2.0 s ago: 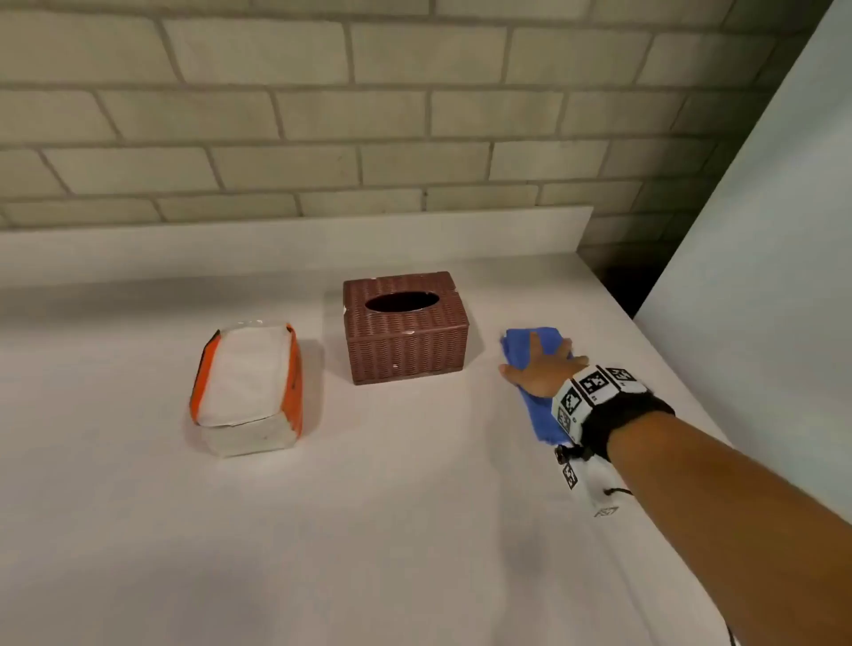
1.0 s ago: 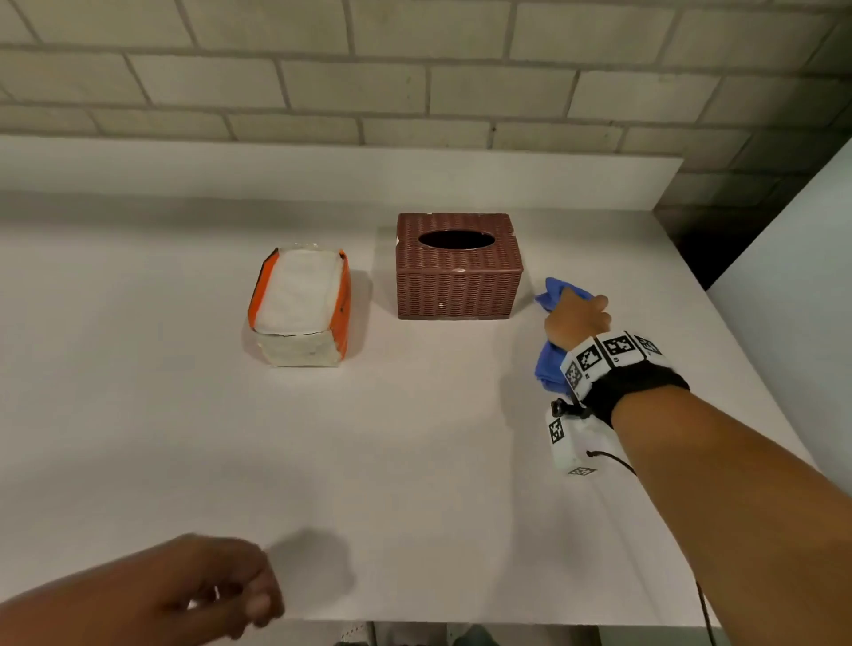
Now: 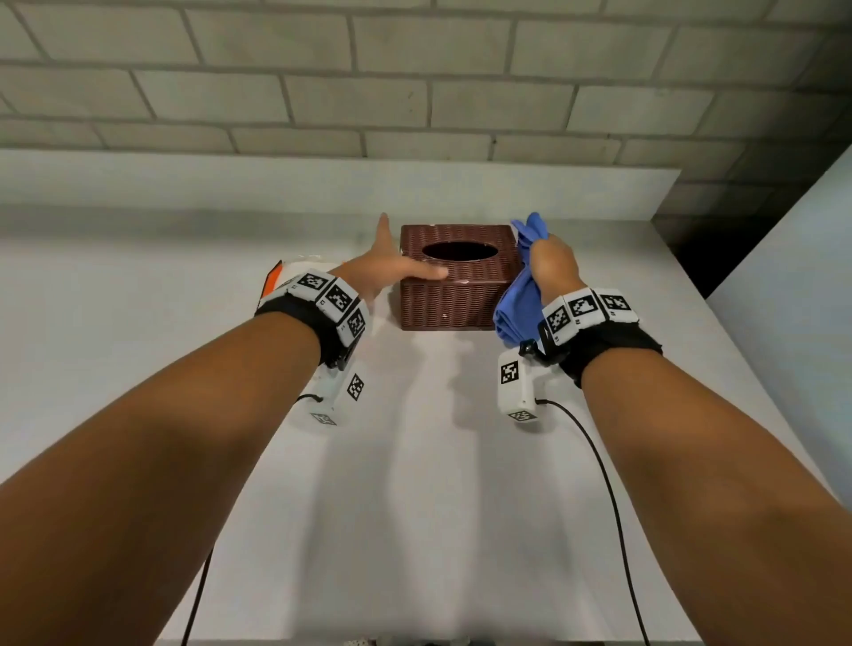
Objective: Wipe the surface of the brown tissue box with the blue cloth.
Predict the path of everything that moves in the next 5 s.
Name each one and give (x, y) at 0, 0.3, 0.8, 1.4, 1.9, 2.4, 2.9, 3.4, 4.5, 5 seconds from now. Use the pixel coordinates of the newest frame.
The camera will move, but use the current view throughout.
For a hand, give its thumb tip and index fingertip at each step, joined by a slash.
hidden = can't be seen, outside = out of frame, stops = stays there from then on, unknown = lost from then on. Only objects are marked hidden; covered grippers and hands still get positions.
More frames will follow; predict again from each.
blue cloth: (522, 282) (521, 284) (530, 290) (550, 273) (529, 220) (467, 256) (471, 265) (487, 269) (466, 279) (480, 299)
brown woven tissue box: (458, 277) (458, 275) (470, 270) (481, 275) (456, 269) (467, 276) (468, 274) (447, 280) (429, 261) (424, 268)
left hand: (445, 274)/(381, 223) (426, 312)/(397, 222) (433, 297)/(400, 222) (477, 300)/(430, 222) (445, 271)/(414, 240) (451, 254)/(432, 239) (440, 251)/(444, 242) (421, 257)/(425, 246) (405, 249)/(413, 243) (420, 251)/(401, 242)
right hand: (536, 246)/(521, 234) (525, 251)/(504, 248) (524, 253)/(506, 258) (546, 241)/(542, 241) (539, 218)/(549, 173) (432, 250)/(443, 208) (431, 246)/(437, 213) (457, 240)/(464, 205) (465, 318)/(439, 277) (480, 286)/(476, 246)

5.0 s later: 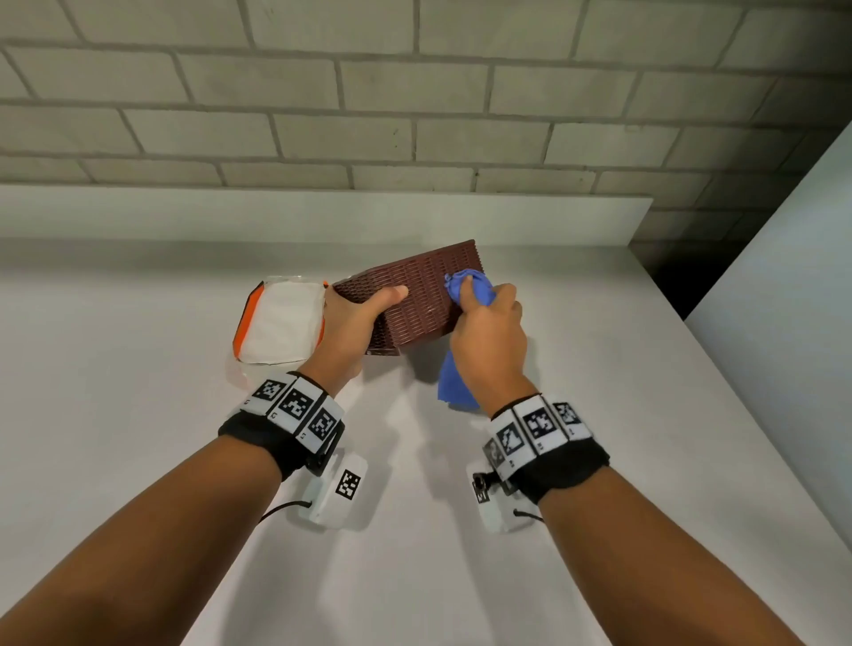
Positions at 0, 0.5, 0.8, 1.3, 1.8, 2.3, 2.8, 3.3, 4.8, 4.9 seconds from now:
blue cloth: (469, 326) (487, 283) (462, 289) (528, 320) (519, 328) (466, 312) (422, 293) (464, 281) (504, 296) (517, 295)
brown woven tissue box: (413, 297) (429, 310) (429, 313) (439, 311) (438, 306) (425, 285) (439, 280) (444, 290) (439, 292) (446, 291)
left hand: (408, 282)/(389, 272) (433, 291)/(385, 283) (431, 298)/(406, 293) (406, 304)/(394, 273) (431, 311)/(345, 217) (480, 330)/(446, 249) (418, 258)/(421, 255) (452, 333)/(407, 249) (446, 343)/(406, 250) (443, 341)/(403, 244)
right hand: (468, 314)/(462, 275) (492, 250)/(521, 232) (461, 265)/(489, 238) (497, 244)/(461, 264) (487, 269)/(477, 279) (463, 239)/(462, 261) (413, 278)/(447, 230) (461, 248)/(480, 209) (486, 240)/(476, 217) (495, 239)/(479, 225)

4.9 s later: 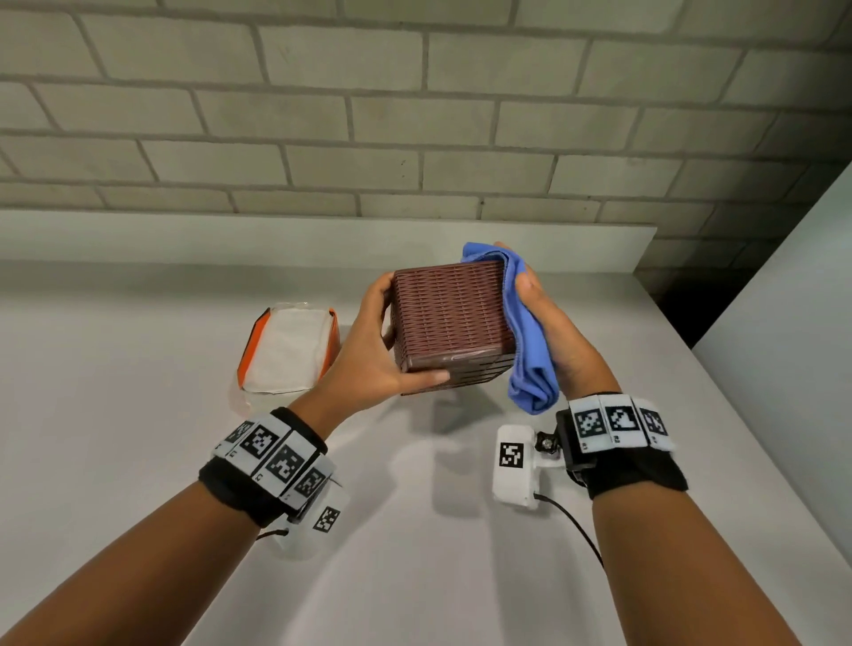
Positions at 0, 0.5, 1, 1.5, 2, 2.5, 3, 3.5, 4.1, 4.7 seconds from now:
blue cloth: (523, 329) (498, 336) (487, 326) (459, 299) (490, 326) (419, 319) (415, 324) (448, 337) (511, 336) (502, 360)
brown woven tissue box: (453, 324) (434, 334) (443, 338) (455, 323) (423, 313) (446, 322) (449, 318) (441, 315) (436, 338) (440, 325)
flat brown tissue box lid: (463, 373) (432, 374) (441, 377) (454, 369) (429, 357) hidden hidden hidden hidden hidden
left hand: (449, 375)/(410, 276) (422, 367)/(405, 281) (451, 350)/(426, 241) (478, 323)/(424, 217) (428, 352)/(372, 232) (437, 343)/(403, 259) (425, 292)/(412, 277) (446, 351)/(421, 269) (451, 392)/(444, 298) (444, 360)/(352, 243)
right hand: (502, 274)/(485, 257) (457, 371)/(481, 247) (444, 344)/(464, 244) (407, 310)/(432, 214) (471, 262)/(484, 246) (393, 283)/(402, 231) (389, 287)/(416, 238) (442, 277)/(477, 261) (507, 269)/(462, 299) (509, 287)/(473, 296)

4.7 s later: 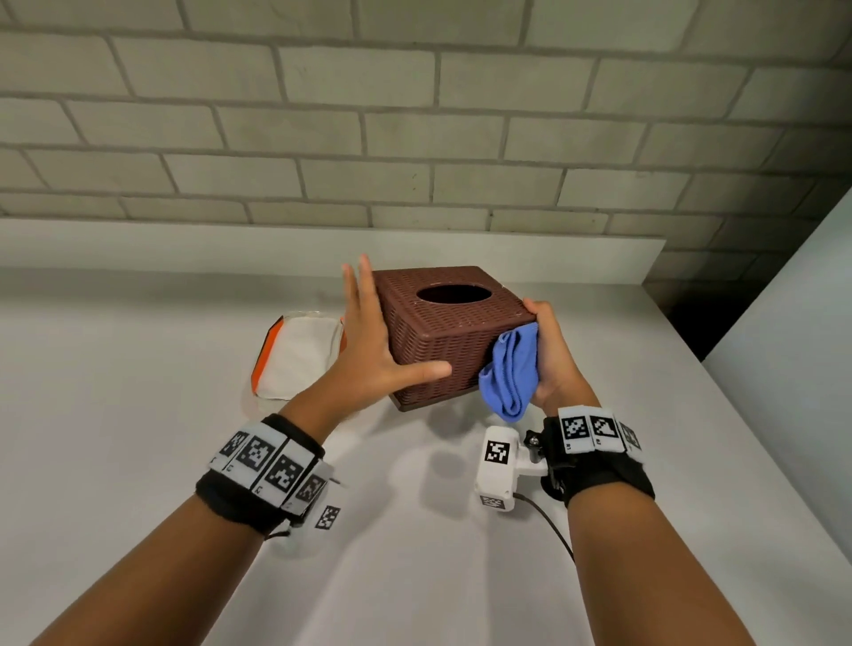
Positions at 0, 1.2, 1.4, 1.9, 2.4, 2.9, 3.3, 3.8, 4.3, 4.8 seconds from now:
blue cloth: (511, 370) (431, 335) (472, 339) (472, 338) (469, 343) (469, 347) (477, 345) (505, 326) (491, 339) (505, 350)
brown woven tissue box: (450, 334) (448, 339) (435, 349) (428, 349) (425, 351) (424, 355) (425, 355) (417, 320) (422, 336) (438, 342)
flat brown tissue box lid: hidden hidden hidden hidden hidden hidden hidden (423, 369) (425, 357) (439, 342)
left hand: (454, 369)/(366, 254) (437, 359)/(383, 280) (435, 391)/(378, 281) (416, 389)/(369, 282) (418, 388)/(370, 283) (412, 393)/(370, 287) (410, 386)/(368, 286) (365, 298)/(389, 295) (373, 288)/(390, 322) (362, 277)/(424, 306)
right hand: (518, 298)/(483, 306) (395, 300)/(401, 254) (447, 302)/(445, 265) (433, 307)/(417, 271) (433, 313)/(425, 271) (436, 309)/(444, 273) (437, 307)/(434, 274) (496, 259)/(459, 276) (484, 270)/(464, 265) (505, 281)/(475, 316)

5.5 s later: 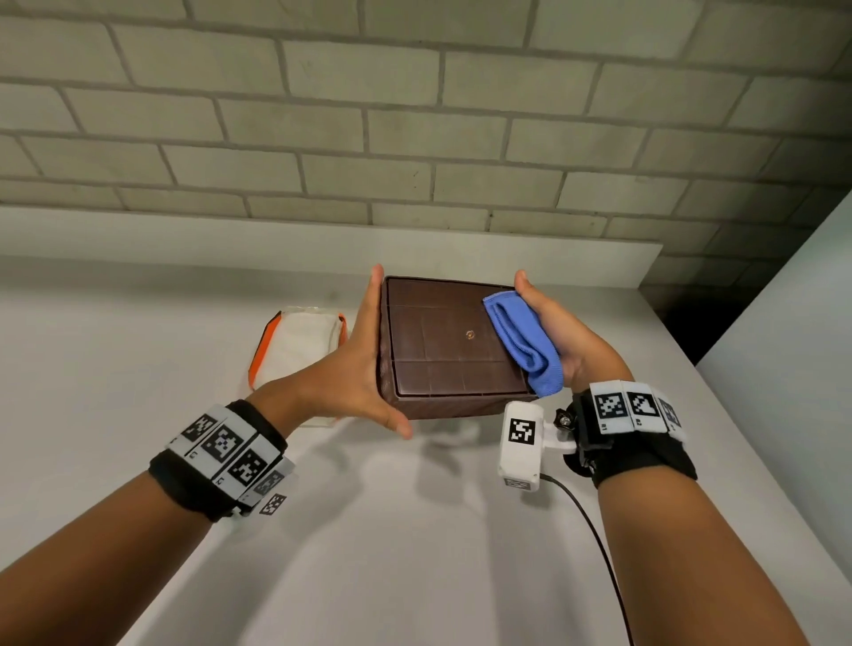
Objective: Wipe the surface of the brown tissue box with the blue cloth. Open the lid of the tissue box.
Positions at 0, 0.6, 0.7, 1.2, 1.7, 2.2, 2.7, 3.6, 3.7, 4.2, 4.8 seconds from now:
blue cloth: (524, 340) (522, 333) (512, 333) (442, 342) (451, 357) (495, 365) (503, 374) (606, 411) (603, 413) (589, 402) (584, 401)
brown woven tissue box: (453, 348) (457, 344) (457, 345) (477, 362) (470, 362) (449, 362) (454, 371) (463, 364) stops
flat brown tissue box lid: (455, 337) (459, 325) (458, 325) (490, 342) (477, 345) (451, 341) (458, 348) stops
left hand: (423, 427)/(380, 269) (432, 396)/(393, 275) (433, 397)/(391, 276) (444, 373)/(409, 298) (454, 380)/(400, 295) (430, 403)/(393, 300) (439, 411)/(407, 310) (411, 411)/(398, 311) (411, 410)/(398, 310) (417, 405)/(400, 314) (421, 408)/(398, 318)
right hand: (517, 270)/(493, 309) (506, 268)/(500, 298) (495, 277)/(524, 263) (374, 331)/(386, 282) (398, 343)/(406, 295) (460, 332)/(481, 303) (488, 324)/(490, 315) (574, 392)/(581, 356) (561, 429)/(581, 376) (543, 403)/(565, 385) (540, 388)/(562, 365)

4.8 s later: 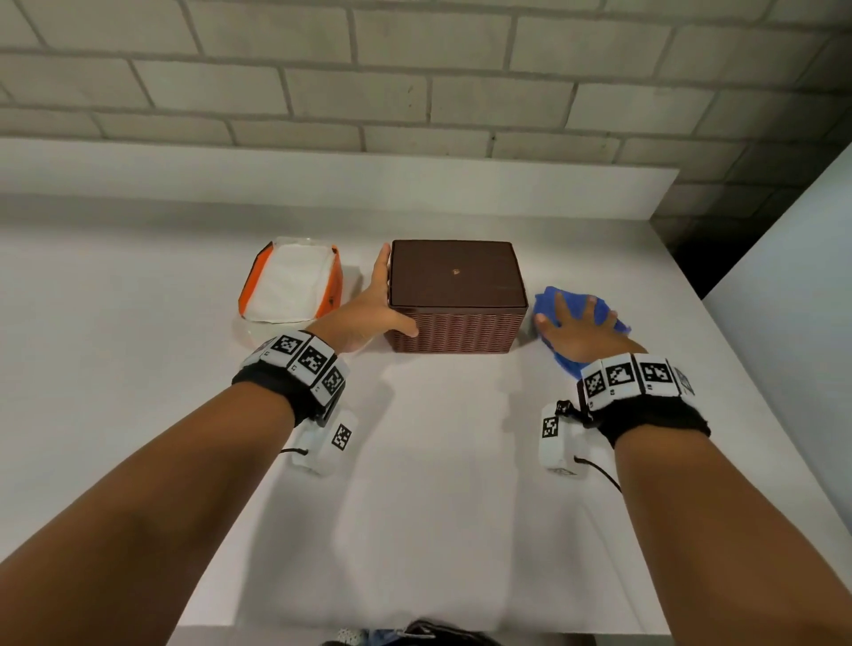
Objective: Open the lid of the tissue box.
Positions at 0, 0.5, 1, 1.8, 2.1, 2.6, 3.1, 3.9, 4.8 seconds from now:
brown woven tissue box: (455, 296) (455, 296) (455, 296) (438, 296) (451, 296) stops
flat brown tissue box lid: (457, 273) (457, 273) (457, 273) (457, 273) (457, 273) (451, 277) (451, 276) (476, 219) (444, 406)
left hand: (414, 337)/(391, 248) (399, 307)/(379, 262) (265, 284)/(246, 259) (399, 343)/(378, 248) (421, 349)/(380, 250) (410, 344)/(398, 250) (408, 348)/(406, 250) (402, 346)/(391, 251) (380, 306)/(393, 268)
right hand: (536, 318)/(562, 297) (550, 296)/(559, 296) (317, 279)/(304, 273) (462, 300)/(438, 252) (484, 327)/(475, 250) (435, 324)/(425, 253) (428, 318)/(420, 257) (488, 184)/(500, 184) (421, 346)/(404, 351)

